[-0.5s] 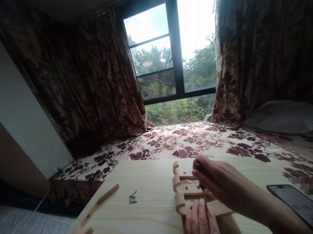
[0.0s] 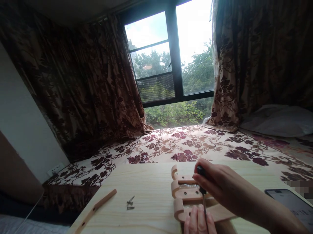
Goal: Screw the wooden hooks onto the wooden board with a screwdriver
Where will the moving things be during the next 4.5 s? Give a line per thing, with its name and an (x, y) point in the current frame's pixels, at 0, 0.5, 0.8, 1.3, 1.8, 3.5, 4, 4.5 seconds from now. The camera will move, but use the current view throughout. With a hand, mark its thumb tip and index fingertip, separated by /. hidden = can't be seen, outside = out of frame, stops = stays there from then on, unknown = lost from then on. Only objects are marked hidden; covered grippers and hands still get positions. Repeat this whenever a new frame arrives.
black and teal screwdriver: (202, 188) (207, 191) (205, 193) (204, 192) (205, 192) (208, 191) stops
right hand: (196, 174)/(201, 179) (199, 179)/(206, 186) (200, 182)/(206, 189) (199, 181)/(207, 188) (198, 179)/(204, 185) (201, 180)/(208, 186) (199, 179)/(207, 186) (199, 177)/(207, 186)

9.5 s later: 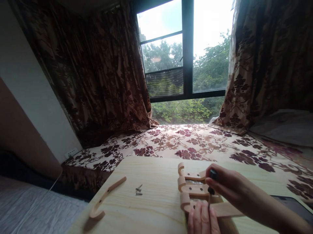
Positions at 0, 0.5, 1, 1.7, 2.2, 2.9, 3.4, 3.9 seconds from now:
right hand: (207, 178)/(212, 186) (218, 193)/(212, 193) (220, 191)/(213, 191) (217, 189)/(214, 191) (212, 187)/(213, 189) (211, 181)/(210, 188) stops

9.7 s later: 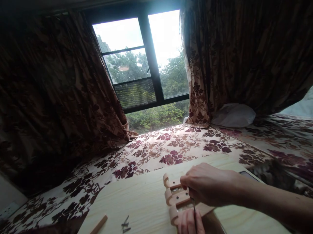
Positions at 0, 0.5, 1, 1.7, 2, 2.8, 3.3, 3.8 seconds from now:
right hand: (193, 190)/(190, 192) (194, 189)/(194, 191) (192, 190)/(193, 191) (191, 188)/(191, 192) (195, 190)/(194, 193) (195, 190)/(193, 194) (194, 190)/(195, 194) (195, 189)/(197, 193)

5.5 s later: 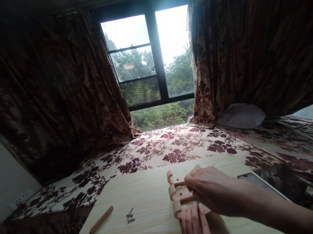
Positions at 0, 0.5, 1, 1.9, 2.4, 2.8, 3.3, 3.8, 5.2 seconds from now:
right hand: (200, 191)/(197, 195) (196, 189)/(195, 193) (196, 190)/(194, 192) (196, 190)/(198, 193) (200, 190)/(202, 195) (199, 192)/(199, 194) (193, 185)/(194, 187) (193, 187)/(193, 188) (196, 188)/(192, 189)

